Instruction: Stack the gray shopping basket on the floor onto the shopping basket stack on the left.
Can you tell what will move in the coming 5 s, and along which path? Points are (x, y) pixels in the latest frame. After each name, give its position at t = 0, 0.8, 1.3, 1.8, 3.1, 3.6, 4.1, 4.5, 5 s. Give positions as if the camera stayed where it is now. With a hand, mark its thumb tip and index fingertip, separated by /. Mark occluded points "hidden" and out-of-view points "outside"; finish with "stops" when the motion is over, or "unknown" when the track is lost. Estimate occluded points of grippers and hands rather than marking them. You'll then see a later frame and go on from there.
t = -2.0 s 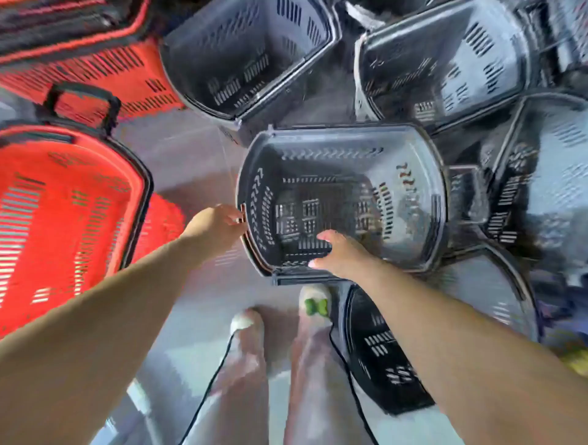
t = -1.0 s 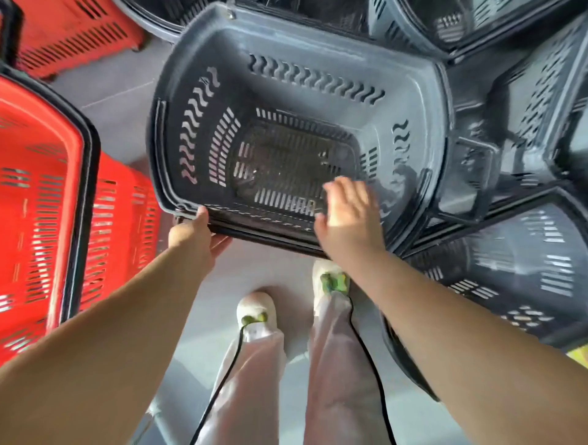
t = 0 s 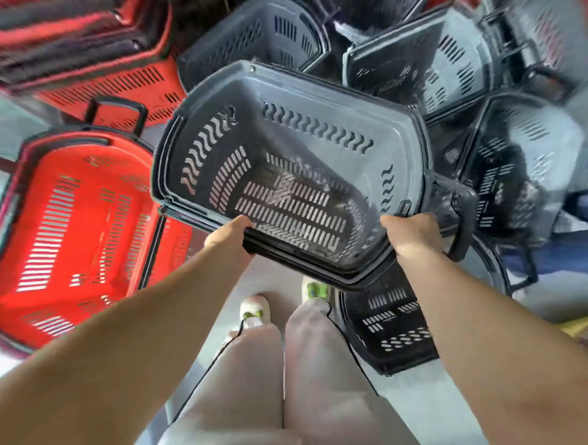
gray shopping basket with wavy slots: (289, 174) (131, 1) outside outside (96, 303) stops
gray shopping basket: (253, 44) (253, 44) (253, 44) (253, 44) (253, 44) (253, 44) (253, 44) (253, 44) (253, 21)
left hand: (254, 223)/(250, 224) outside unknown
right hand: (384, 216)/(402, 227) outside/(392, 2) outside/(60, 5) outside (54, 73)/(61, 65) outside (321, 23)/(329, 20) (310, 52)/(324, 58) (312, 51)/(318, 43)

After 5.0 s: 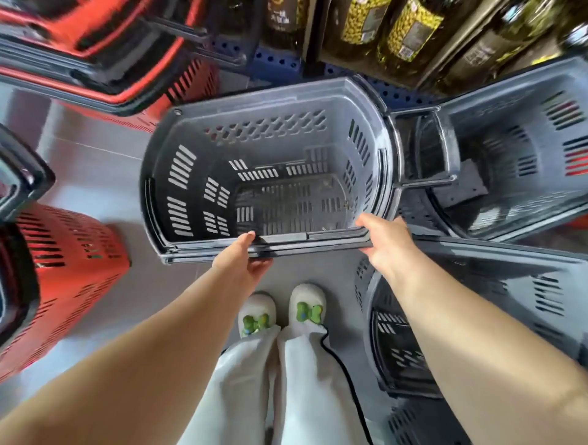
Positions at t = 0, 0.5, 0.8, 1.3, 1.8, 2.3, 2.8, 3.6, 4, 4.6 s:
gray shopping basket: (271, 170) (246, 207) (218, 208) hidden hidden outside outside stops
left hand: (258, 234)/(259, 243) (213, 278)/(202, 304) (168, 319)/(129, 347) unknown
right hand: (354, 225)/(371, 215) (406, 258)/(412, 239) (524, 295)/(505, 276) unknown

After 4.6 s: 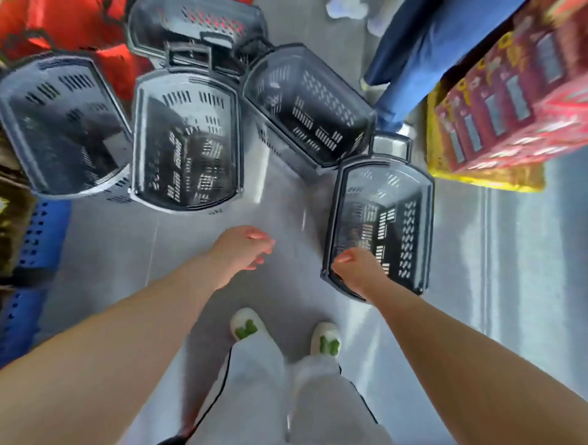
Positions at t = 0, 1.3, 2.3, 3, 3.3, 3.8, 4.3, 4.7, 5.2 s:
gray shopping basket: (381, 225) (339, 233) (303, 238) (295, 262) (246, 233) (59, 243) (4, 361) outside outside
left hand: (272, 242)/(271, 241) (281, 276)/(278, 276) (290, 284)/(290, 285) (277, 314)/(276, 315) (204, 317)/(199, 320) outside outside outside outside
right hand: (338, 266)/(336, 272) (322, 322)/(318, 295) (368, 278)/(396, 273) (406, 306)/(419, 305) (372, 261)/(396, 253) (182, 202)/(212, 191) (51, 220)/(76, 195) outside outside

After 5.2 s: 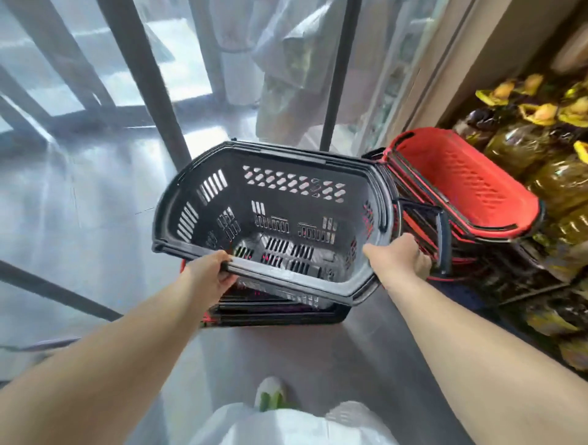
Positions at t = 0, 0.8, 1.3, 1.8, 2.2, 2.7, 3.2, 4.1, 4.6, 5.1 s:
gray shopping basket: (276, 222) (253, 234) (300, 241) stops
left hand: (227, 259)/(225, 259) (250, 240)/(250, 238) (293, 245)/(293, 248) (401, 225)/(404, 224) (530, 410)/(536, 413) outside outside outside outside outside
right hand: (363, 243)/(390, 247) (355, 204)/(372, 202) (367, 236)/(374, 224) (438, 256)/(445, 251) outside outside outside outside outside outside

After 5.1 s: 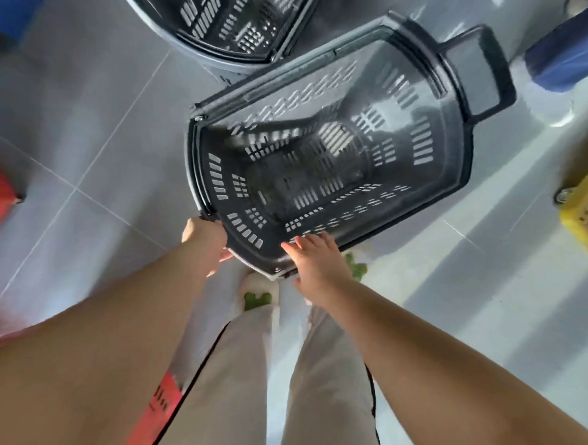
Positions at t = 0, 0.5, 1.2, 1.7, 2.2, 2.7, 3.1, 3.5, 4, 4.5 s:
gray shopping basket: (329, 151) (230, 167) (190, 171) (70, 218) hidden hidden hidden hidden hidden hidden
left hand: (216, 225)/(224, 220) (153, 255)/(130, 274) (177, 247)/(167, 240) outside unknown
right hand: (294, 268)/(283, 238) (252, 265)/(253, 234) (295, 223)/(307, 225) (309, 334)/(319, 290) unknown

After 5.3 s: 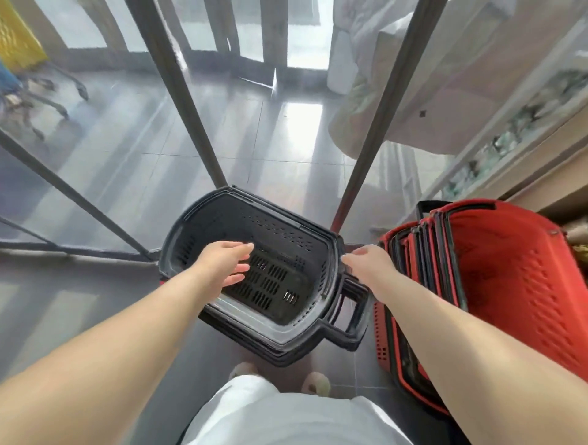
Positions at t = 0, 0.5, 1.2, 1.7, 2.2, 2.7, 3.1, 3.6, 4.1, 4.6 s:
left hand: (252, 245)/(247, 246) (353, 249)/(353, 241) outside outside outside outside outside outside/(304, 443) outside outside
right hand: (341, 255)/(349, 256) (381, 314)/(395, 308) outside outside outside outside outside outside outside outside

